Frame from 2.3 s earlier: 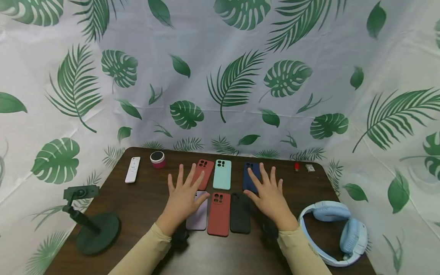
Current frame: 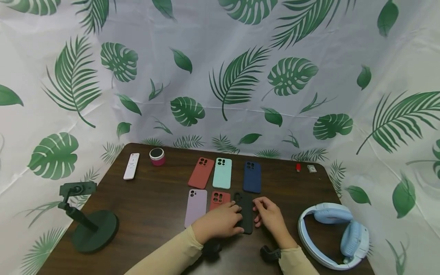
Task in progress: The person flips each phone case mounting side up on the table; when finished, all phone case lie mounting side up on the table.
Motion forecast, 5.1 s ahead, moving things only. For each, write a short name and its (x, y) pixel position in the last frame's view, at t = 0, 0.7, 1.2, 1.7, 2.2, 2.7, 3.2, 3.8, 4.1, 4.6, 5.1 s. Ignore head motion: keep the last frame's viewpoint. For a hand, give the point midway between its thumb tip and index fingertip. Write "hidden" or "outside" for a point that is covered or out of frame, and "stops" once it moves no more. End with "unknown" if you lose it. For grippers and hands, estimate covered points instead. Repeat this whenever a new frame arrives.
black phone case: (243, 212) (243, 212) (245, 211) (245, 210) (247, 210) (244, 211) (246, 211) (248, 211) (251, 211) stops
left hand: (245, 225) (246, 224) (246, 222) (249, 216) (253, 211) (249, 209) (247, 209) (245, 209) (245, 211) (244, 215) (242, 212)

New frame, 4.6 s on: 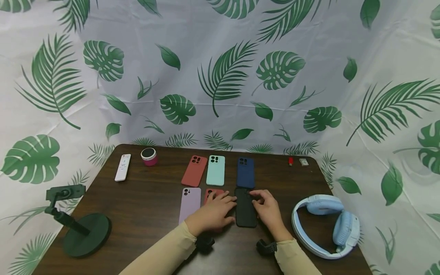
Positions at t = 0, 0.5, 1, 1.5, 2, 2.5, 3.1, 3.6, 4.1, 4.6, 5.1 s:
left hand: (238, 212) (235, 209) (212, 192) (209, 198) (209, 201) (209, 202) (212, 199) (215, 200) (220, 198) stops
right hand: (253, 197) (247, 195) (227, 191) (222, 195) (222, 195) (221, 194) (224, 190) (226, 191) (226, 191) (222, 189) (218, 191)

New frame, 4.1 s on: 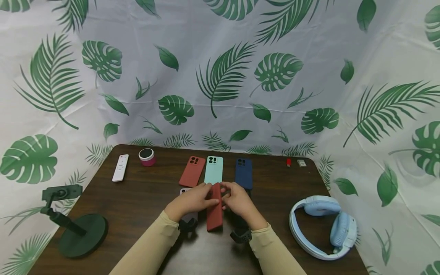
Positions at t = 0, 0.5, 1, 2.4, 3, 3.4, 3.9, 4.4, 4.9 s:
left hand: (218, 199) (218, 198) (217, 198) (210, 194) (212, 199) (213, 200) (213, 195) (187, 194) (178, 193)
right hand: (223, 192) (220, 190) (216, 191) (218, 199) (222, 199) (223, 198) (221, 193) (206, 191) (200, 193)

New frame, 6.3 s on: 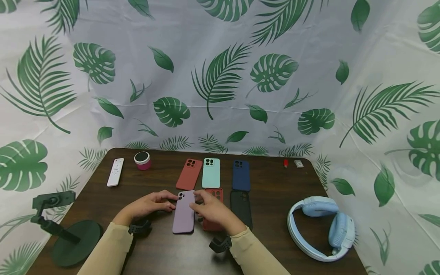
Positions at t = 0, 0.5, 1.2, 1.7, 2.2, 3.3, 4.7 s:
left hand: (176, 202) (176, 202) (178, 202) (176, 202) (178, 197) (174, 189) (180, 174)
right hand: (194, 198) (192, 200) (185, 203) (179, 214) (182, 216) (187, 201) (197, 178)

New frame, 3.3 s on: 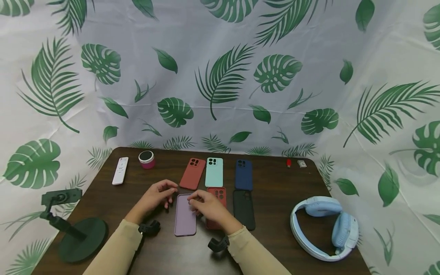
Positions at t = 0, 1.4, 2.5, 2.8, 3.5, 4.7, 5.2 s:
red phone case: (192, 173) (192, 174) (192, 173) (191, 173) (189, 171) (184, 170) (184, 171)
left hand: (178, 188) (184, 173) (186, 174) (187, 175) (188, 173) (184, 170) (181, 168)
right hand: (191, 200) (201, 178) (201, 176) (201, 174) (193, 178) (185, 190) (185, 192)

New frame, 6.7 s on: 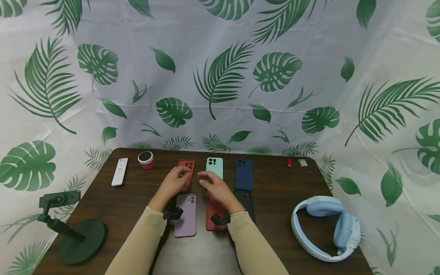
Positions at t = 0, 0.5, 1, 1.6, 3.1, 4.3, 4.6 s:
left hand: (191, 172) (210, 169) (210, 171) (211, 172) (213, 173) (210, 169) (207, 168)
right hand: (201, 177) (225, 167) (226, 169) (225, 167) (226, 165) (215, 172) (217, 171)

